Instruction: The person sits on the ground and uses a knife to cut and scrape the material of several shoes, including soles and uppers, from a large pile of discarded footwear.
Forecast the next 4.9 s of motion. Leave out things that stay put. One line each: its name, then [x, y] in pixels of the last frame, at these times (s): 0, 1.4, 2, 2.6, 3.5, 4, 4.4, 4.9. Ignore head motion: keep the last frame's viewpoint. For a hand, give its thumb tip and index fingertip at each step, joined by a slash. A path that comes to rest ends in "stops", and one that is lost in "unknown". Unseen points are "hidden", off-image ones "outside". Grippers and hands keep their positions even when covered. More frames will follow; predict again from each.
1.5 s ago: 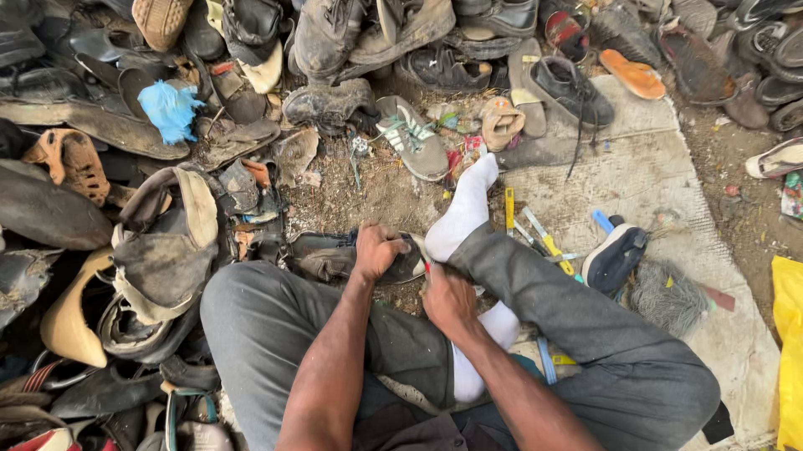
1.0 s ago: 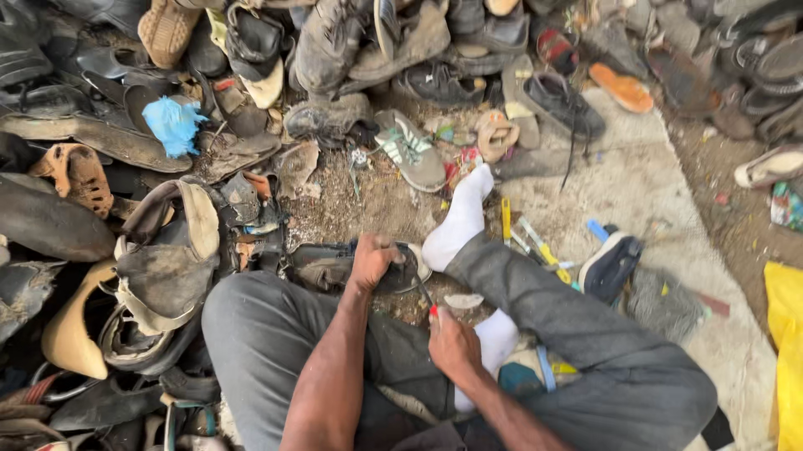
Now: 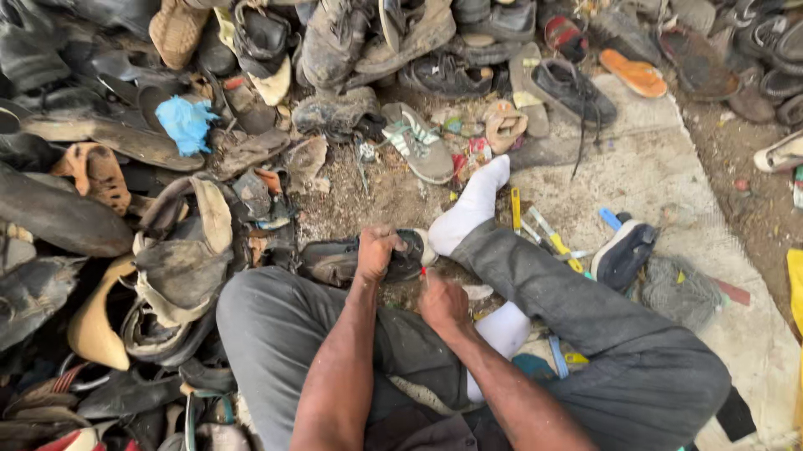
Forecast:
red-handled knife: [423, 271] [435, 296] [453, 286] [457, 263] [447, 281] [432, 296] [419, 283] [425, 294]
dark sneaker sole with white rim: [365, 258] [362, 262] [375, 255] [381, 263] [381, 259] [380, 258] [382, 250] [398, 253]
navy laced sneaker upper: [348, 256] [345, 261] [366, 253] [377, 258] [376, 255] [373, 254] [380, 242] [393, 247]
left hand: [396, 239]/[398, 244] [401, 245]/[402, 245] [425, 268]/[417, 260] [422, 257]/[420, 259] [432, 252]/[426, 242] [421, 242]/[416, 234] [415, 231]/[409, 224] [388, 256]/[389, 242]
right hand: [423, 284]/[426, 276] [441, 305]/[447, 299] [452, 293]/[456, 292] [460, 268]/[462, 270] [445, 280]/[447, 278] [434, 306]/[433, 306] [422, 290]/[426, 291] [427, 303]/[430, 310]

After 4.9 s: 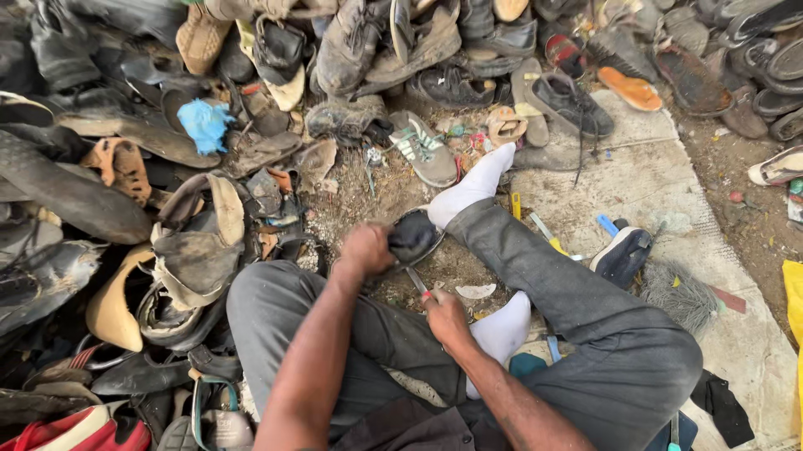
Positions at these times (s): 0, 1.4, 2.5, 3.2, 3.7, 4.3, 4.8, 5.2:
red-handled knife: [422, 288] [446, 266] [446, 285] [441, 275] [438, 268] [432, 283] [424, 261] [434, 281]
dark sneaker sole with white rim: [397, 248] [430, 231] [462, 208] stops
navy laced sneaker upper: [391, 243] [429, 232] [420, 242] [406, 242] [414, 229] [397, 225] [377, 227] [383, 231]
left hand: [386, 251]/[388, 238] [433, 249]/[424, 239] [389, 263]/[379, 264] [427, 263]/[422, 262] [422, 253]/[415, 250] [399, 253]/[401, 247] [400, 231]/[404, 240] [399, 235]/[388, 222]
right hand: [423, 296]/[426, 304] [446, 270]/[451, 278] [446, 288]/[450, 296] [436, 267]/[433, 263] [433, 268]/[432, 266] [433, 284]/[433, 285] [426, 268]/[427, 280] [443, 285]/[440, 301]

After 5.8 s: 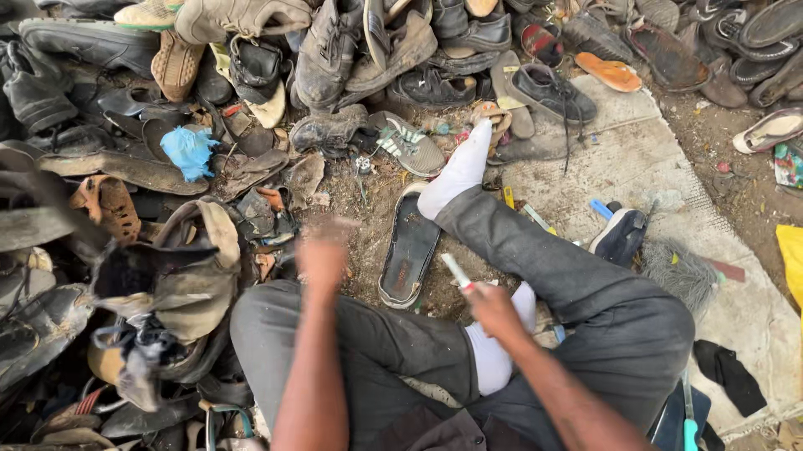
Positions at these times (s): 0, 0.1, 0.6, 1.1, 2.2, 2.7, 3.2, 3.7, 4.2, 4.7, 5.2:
red-handled knife: [460, 277] [448, 271] [453, 282] [449, 292] [447, 289] [442, 278] [468, 267] [445, 264] [431, 272] [437, 262] [434, 261]
dark sneaker sole with white rim: [408, 247] [408, 247] [423, 240] [424, 242] [425, 240] [425, 241] [422, 248] [275, 365] hidden hidden hidden
navy laced sneaker upper: [141, 313] [168, 305] stops
grey sneaker with green and white stripes: [408, 143] [408, 143] [408, 143] [408, 143] [408, 143] [408, 143] [408, 143] [408, 143] [408, 143] [408, 143] [413, 95]
left hand: [328, 239]/[318, 222] [403, 264]/[378, 237] [445, 292]/[405, 243] [443, 293]/[404, 249] [442, 289]/[399, 248] [425, 295]/[396, 246] [407, 266]/[401, 265] [229, 398]/[225, 393] [104, 405]/[61, 409] [378, 159]/[376, 147] [407, 112]/[402, 117]
right hand: [471, 287]/[465, 292] [455, 283]/[454, 290] [461, 295]/[461, 294] [459, 302]/[456, 292] [455, 298]/[449, 295] [446, 281]/[441, 290] [469, 277]/[463, 285] [446, 272]/[441, 278] [433, 283]/[431, 288] [441, 276]/[439, 270] [437, 275]/[437, 273]

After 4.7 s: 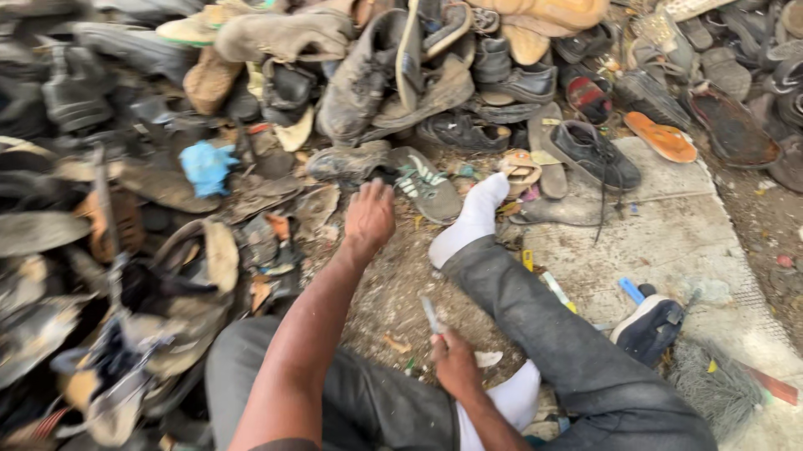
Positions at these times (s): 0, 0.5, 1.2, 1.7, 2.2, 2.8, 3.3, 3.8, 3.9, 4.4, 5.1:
red-handled knife: [434, 322] [431, 321] [440, 319] [453, 314] [447, 297] [450, 288] [439, 280] [445, 318] [447, 305] [441, 333] [437, 320]
grey sneaker with green and white stripes: [425, 185] [432, 150] [380, 280] [386, 295] [386, 297] [384, 295] [382, 292] [383, 295] [382, 295] [390, 295] [392, 294]
left hand: [389, 207]/[389, 194] [426, 163]/[420, 167] [407, 301]/[387, 253] [428, 305]/[403, 260] [428, 280]/[417, 261] [435, 275]/[422, 282] [432, 274]/[422, 282] [429, 275]/[422, 275] [428, 274]/[421, 274] [428, 271]/[422, 272] [423, 266]/[419, 271]
right hand: [435, 339]/[435, 331] [432, 337]/[432, 334] [440, 336]/[437, 336] [456, 330]/[454, 319] [452, 316]/[450, 304] [450, 301]/[453, 291] [438, 290]/[443, 289] [444, 327]/[451, 325] [446, 322]/[452, 316] [439, 335]/[443, 327] [435, 336]/[438, 338]

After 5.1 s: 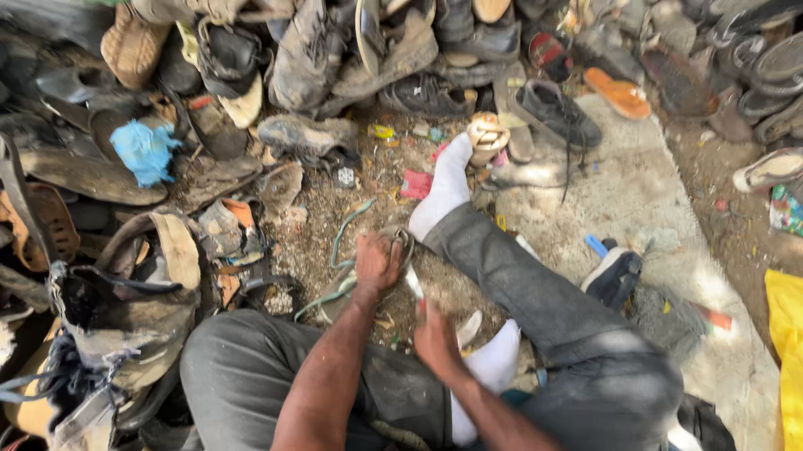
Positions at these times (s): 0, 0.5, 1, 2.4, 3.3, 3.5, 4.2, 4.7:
red-handled knife: [417, 292] [416, 255] [419, 263] [408, 263] [440, 294] [435, 297] [415, 280] [422, 275]
grey sneaker with green and white stripes: [369, 271] [375, 262] [378, 264] [378, 267] [387, 277] stops
left hand: [398, 239]/[394, 244] [398, 229]/[393, 238] [396, 235]/[389, 247] [390, 226]/[386, 238] [399, 252]/[393, 267] [395, 250]/[387, 264] [386, 246]/[377, 262] [390, 246]/[379, 262]
right hand: [417, 308]/[419, 309] [418, 263]/[422, 265] [421, 273]/[423, 273] [409, 289]/[409, 291] [439, 315]/[433, 321] [439, 312]/[434, 320] [417, 293]/[419, 298] [431, 280]/[434, 285]

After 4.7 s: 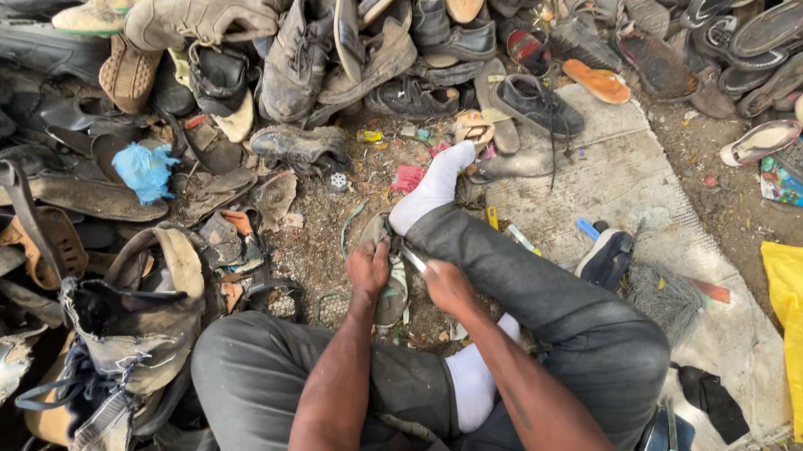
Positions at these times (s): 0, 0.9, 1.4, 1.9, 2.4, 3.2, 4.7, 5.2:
red-handled knife: [418, 264] [419, 293] [437, 305] [439, 312] [410, 278] [406, 295] [449, 324] [416, 316]
left hand: [386, 239]/[376, 256] [368, 231]/[369, 253] [411, 267]/[384, 265] [398, 260]/[381, 268] [390, 261]/[377, 265] [373, 259]/[380, 264] [399, 327]/[387, 312] [396, 326]/[396, 319]
right hand: [427, 268]/[430, 273] [430, 304]/[433, 306] [447, 323]/[446, 322] [449, 328]/[446, 327] [414, 277]/[419, 283] [417, 317]/[418, 312] [457, 341]/[463, 344] [421, 332]/[424, 330]

